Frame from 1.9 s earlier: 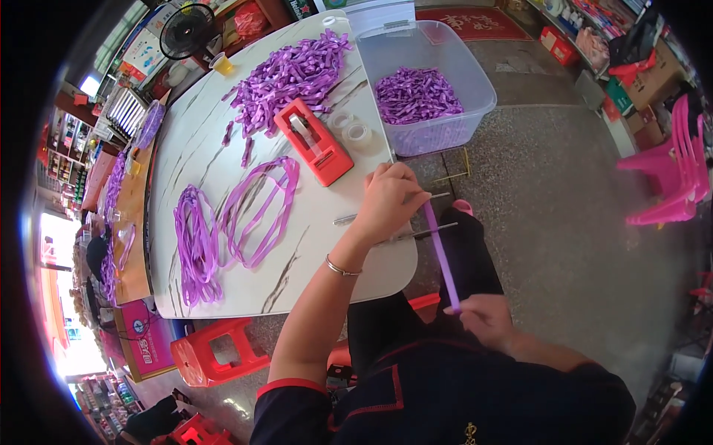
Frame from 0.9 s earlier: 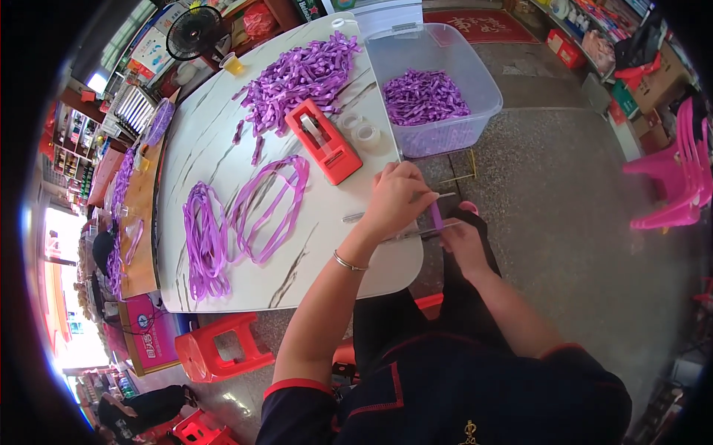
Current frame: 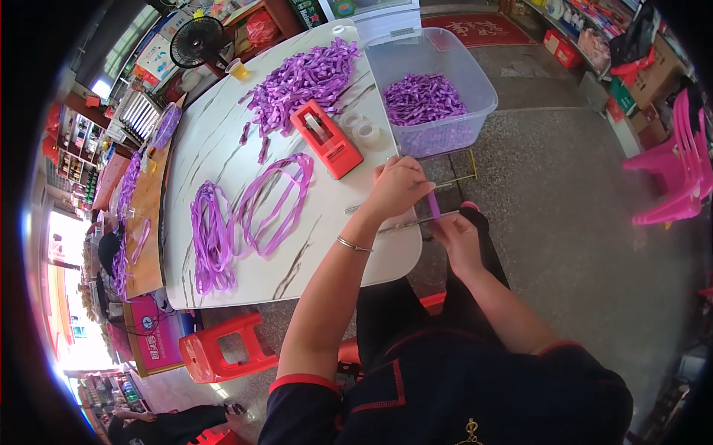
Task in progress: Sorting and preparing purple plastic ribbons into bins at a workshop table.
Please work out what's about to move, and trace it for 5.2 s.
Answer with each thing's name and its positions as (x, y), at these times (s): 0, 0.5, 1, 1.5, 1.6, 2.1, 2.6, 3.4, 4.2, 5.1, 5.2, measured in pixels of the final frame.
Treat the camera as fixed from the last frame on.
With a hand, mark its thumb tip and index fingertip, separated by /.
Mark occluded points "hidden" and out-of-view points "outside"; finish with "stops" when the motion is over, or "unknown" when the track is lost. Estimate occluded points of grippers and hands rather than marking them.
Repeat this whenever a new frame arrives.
left hand: (427, 190)/(423, 189) (429, 190)/(423, 188) (425, 190)/(427, 190) (428, 236)/(438, 224) (428, 234)/(437, 225) (427, 243)/(434, 226) (431, 246)/(441, 222) stops
right hand: (440, 219)/(439, 222) (440, 219)/(439, 218) (439, 221)/(438, 223) (438, 222)/(437, 224) (439, 221)/(437, 224) (411, 153)/(406, 156) (325, 138)/(330, 140) (368, 159)/(376, 153) (438, 200)/(445, 193) (432, 205)/(421, 203) (430, 205)/(418, 202)

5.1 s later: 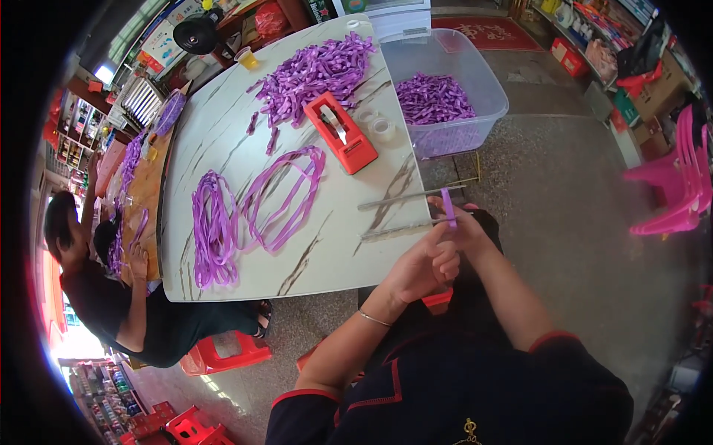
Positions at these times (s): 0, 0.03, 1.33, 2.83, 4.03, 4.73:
purple plastic ribbon: (449, 207) (450, 207) (448, 208) (447, 208) (450, 208) (482, 201)
left hand: (443, 247)/(459, 224) (443, 247)/(460, 224) (444, 245)/(457, 225) (441, 247)/(457, 225) (445, 248)/(461, 223) (453, 250)/(468, 240)
right hand: (443, 206)/(431, 203) (441, 206)/(429, 202) (442, 202)/(438, 207) (434, 206)/(428, 214) (444, 203)/(437, 207) (477, 189)/(467, 197)

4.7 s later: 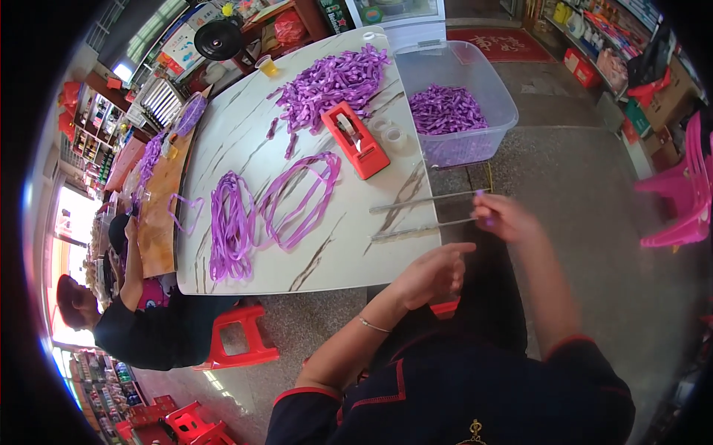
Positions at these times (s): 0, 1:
purple plastic ribbon: (485, 208) (433, 225)
left hand: (455, 254)/(470, 245) (429, 233)/(435, 221)
right hand: (480, 197)/(471, 204) (444, 231)/(449, 223)

